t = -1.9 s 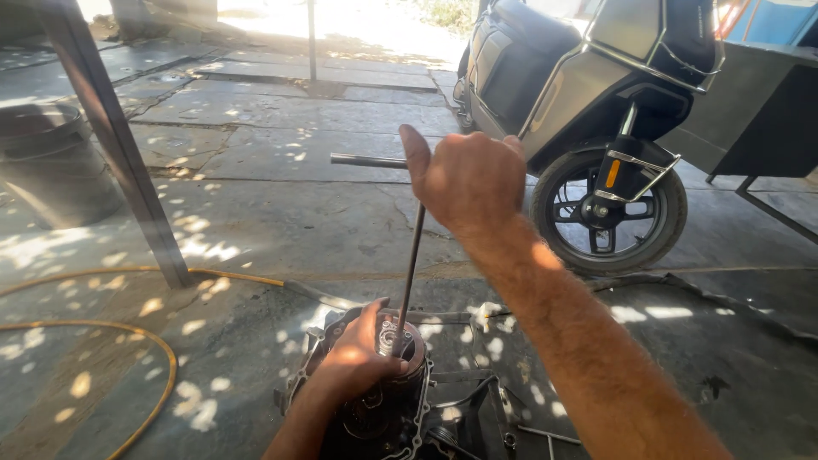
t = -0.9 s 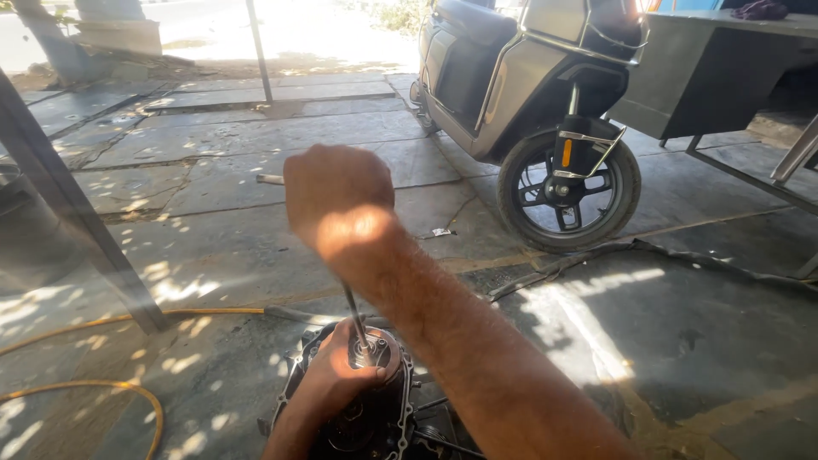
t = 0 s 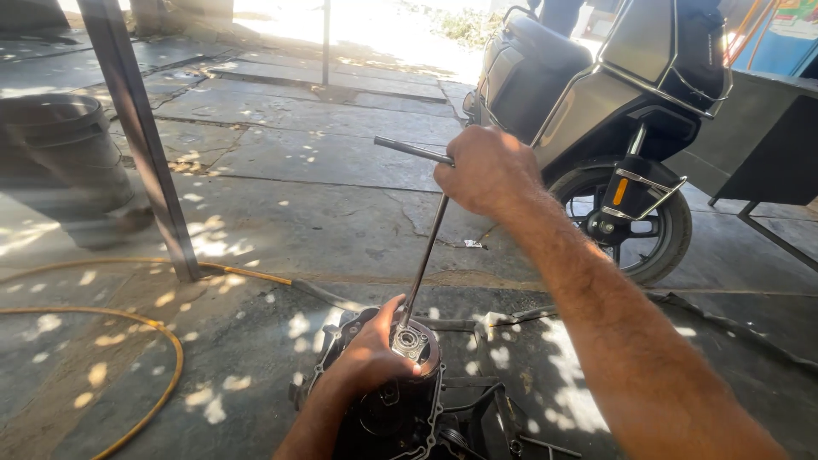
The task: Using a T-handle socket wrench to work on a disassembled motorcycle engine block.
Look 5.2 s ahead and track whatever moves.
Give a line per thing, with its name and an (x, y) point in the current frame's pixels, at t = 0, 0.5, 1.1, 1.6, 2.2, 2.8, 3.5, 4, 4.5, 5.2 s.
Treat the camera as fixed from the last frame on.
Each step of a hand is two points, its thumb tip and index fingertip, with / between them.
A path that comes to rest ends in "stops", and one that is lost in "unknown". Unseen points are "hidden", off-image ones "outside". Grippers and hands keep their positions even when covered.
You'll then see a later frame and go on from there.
left hand: (416, 375)/(398, 295) (419, 376)/(397, 304) (422, 364)/(395, 306) (406, 314)/(397, 319) (401, 316)/(400, 316) (406, 313)/(397, 302) (405, 318)/(398, 325) (409, 321)/(401, 323) (410, 318)/(399, 321) (403, 317)/(398, 317)
right hand: (435, 173)/(458, 179) (433, 172)/(452, 182) (438, 166)/(450, 172) (426, 171)/(417, 175) (470, 184)/(425, 166) (430, 163)/(435, 138) (458, 182)/(417, 174) (425, 194)/(464, 185) (439, 162)/(458, 173) (447, 196)/(420, 167)

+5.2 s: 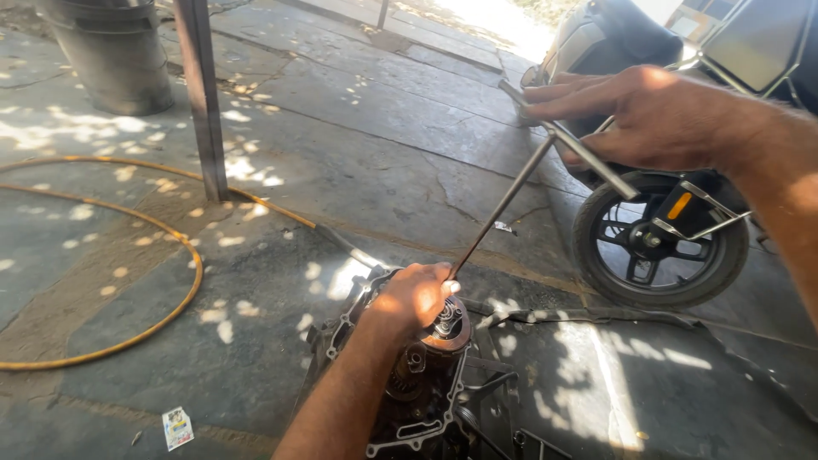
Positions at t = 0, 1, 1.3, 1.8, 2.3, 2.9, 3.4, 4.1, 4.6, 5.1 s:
long steel T-handle socket wrench: (509, 195) (505, 198) (516, 189) (545, 199) (555, 203) (554, 208) (555, 210) (544, 211) (549, 207) (529, 191)
left hand: (456, 282)/(448, 281) (458, 283)/(452, 280) (469, 281)/(458, 285) (488, 296)/(477, 287) (501, 302)/(489, 277) (517, 276)/(501, 279) (518, 267)/(501, 276) (514, 272)/(500, 274) (512, 267)/(501, 266) (508, 264)/(494, 262)
right hand: (556, 161)/(529, 122) (532, 139)/(559, 139) (548, 123)/(561, 128) (586, 145)/(587, 133) (586, 145)/(596, 108) (582, 142)/(611, 167) (615, 150)/(601, 160) (555, 150)/(589, 164) (617, 149)/(602, 138) (601, 189)/(559, 126)

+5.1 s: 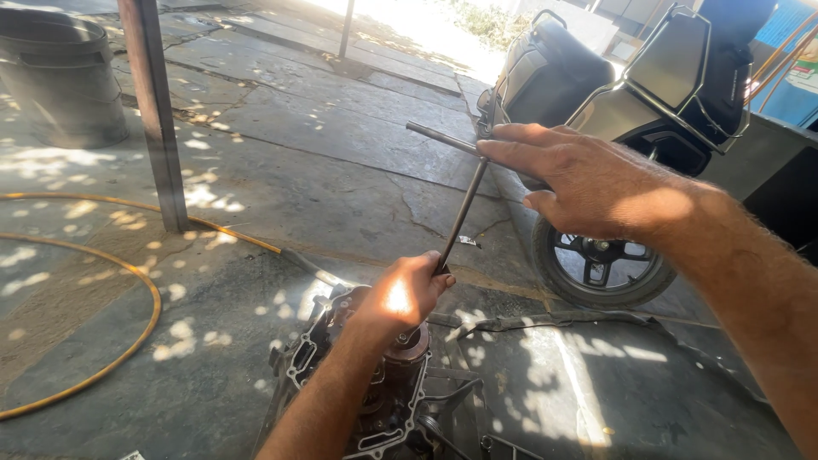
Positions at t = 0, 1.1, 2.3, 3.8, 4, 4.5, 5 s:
long steel T-handle socket wrench: (464, 208) (476, 219) (471, 230) (430, 222) (432, 225) (439, 224) (448, 222)
left hand: (452, 277)/(441, 276) (452, 285)/(442, 284) (414, 350)/(401, 303) (382, 310)/(388, 300) (392, 312)/(396, 315) (399, 318)/(394, 311) (395, 317)/(391, 307)
right hand: (523, 204)/(483, 149) (505, 180)/(513, 183) (518, 178)/(496, 156) (445, 145)/(457, 148) (444, 150)/(453, 151) (463, 170)/(454, 157) (489, 185)/(451, 166)

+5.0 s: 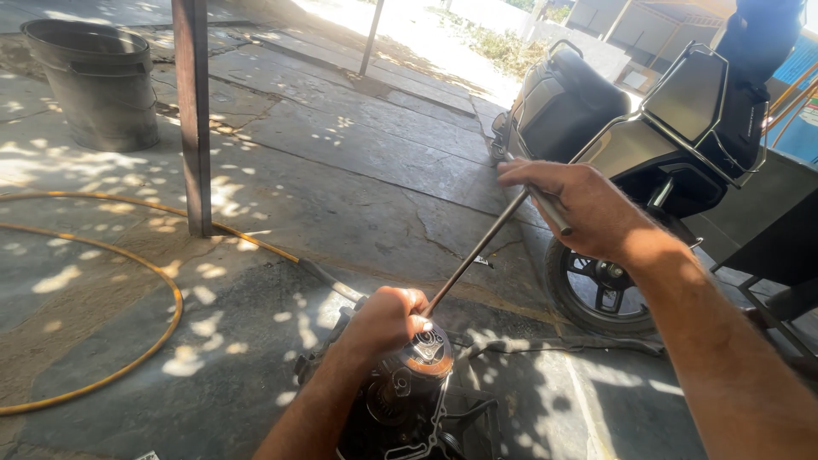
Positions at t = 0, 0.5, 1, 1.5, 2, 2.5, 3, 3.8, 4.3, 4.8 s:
long steel T-handle socket wrench: (487, 238) (473, 236) (468, 230) (472, 238) (471, 245) (486, 243) (514, 257) (496, 259) (495, 259) (501, 253)
left hand: (430, 326)/(425, 316) (427, 323)/(424, 313) (436, 365)/(433, 326) (440, 367)/(425, 325) (434, 362)/(436, 315) (428, 373)/(426, 308) (445, 335)/(449, 317) (447, 368)/(444, 321) stops
right hand: (530, 205)/(496, 185) (512, 189)/(501, 174) (476, 178)/(485, 168) (475, 168)/(489, 173) (473, 152)/(491, 185) (502, 148)/(518, 184) (512, 169)/(539, 207) (484, 193)/(524, 214) (496, 170)/(510, 193) (511, 182)/(524, 192)

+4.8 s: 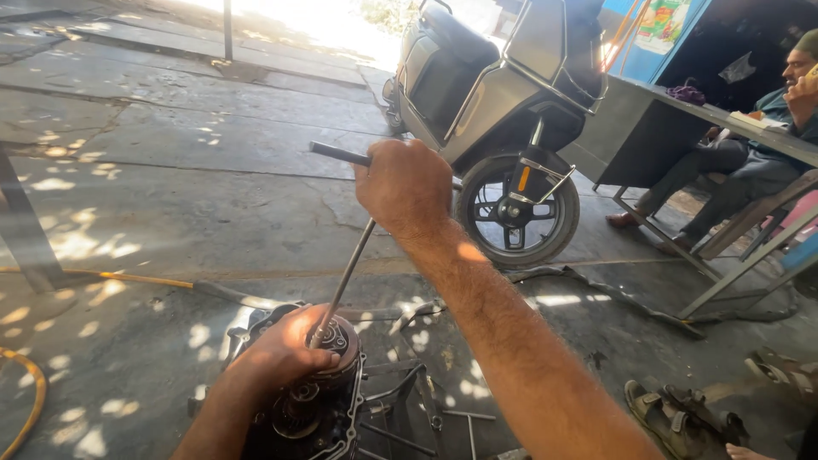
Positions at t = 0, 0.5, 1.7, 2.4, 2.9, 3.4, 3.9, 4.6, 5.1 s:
long steel T-handle socket wrench: (363, 239) (350, 252) (444, 214) (566, 342) (579, 342) (717, 305) (536, 263) (388, 242) (372, 229)
left hand: (340, 363)/(342, 318) (351, 383)/(330, 317) (322, 385)/(301, 317) (344, 331)/(326, 299) unknown
right hand: (352, 165)/(370, 172) (343, 166)/(350, 181) (478, 112)/(467, 129) (586, 246)/(548, 251) (610, 253)/(578, 251) (629, 267)/(584, 274) (644, 236)/(572, 249) (423, 156)/(409, 178) (377, 124)/(385, 148)

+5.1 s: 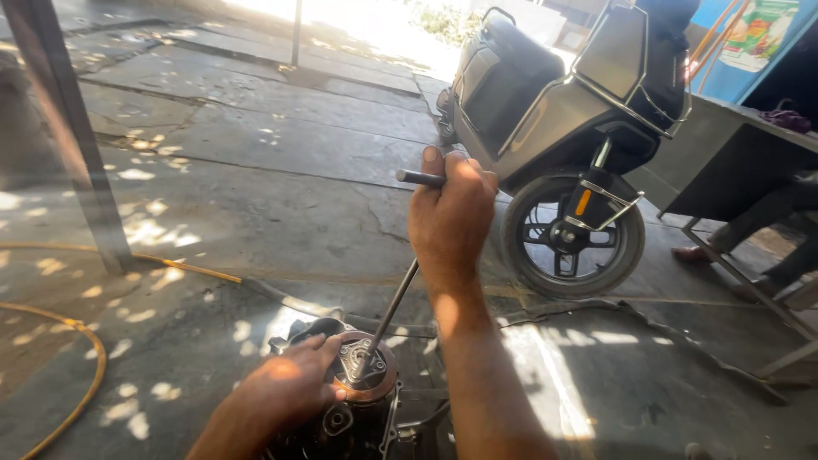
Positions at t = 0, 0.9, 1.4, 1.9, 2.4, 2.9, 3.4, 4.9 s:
long steel T-handle socket wrench: (412, 271) (402, 283) (406, 283) (401, 288) (392, 281) (393, 279) (398, 282) (509, 434)
left hand: (344, 400)/(341, 339) (364, 391)/(357, 387) (364, 376)/(354, 343) (383, 415)/(359, 343) (376, 415)/(357, 349) (399, 394)/(363, 365) (381, 400)/(358, 360) outside/(320, 431)
right hand: (428, 153)/(434, 180) (378, 231)/(423, 190) (376, 211)/(415, 196) (374, 174)/(411, 215) (354, 212)/(397, 216) (348, 190)/(394, 218) (357, 188)/(399, 216) (536, 356)/(499, 361)

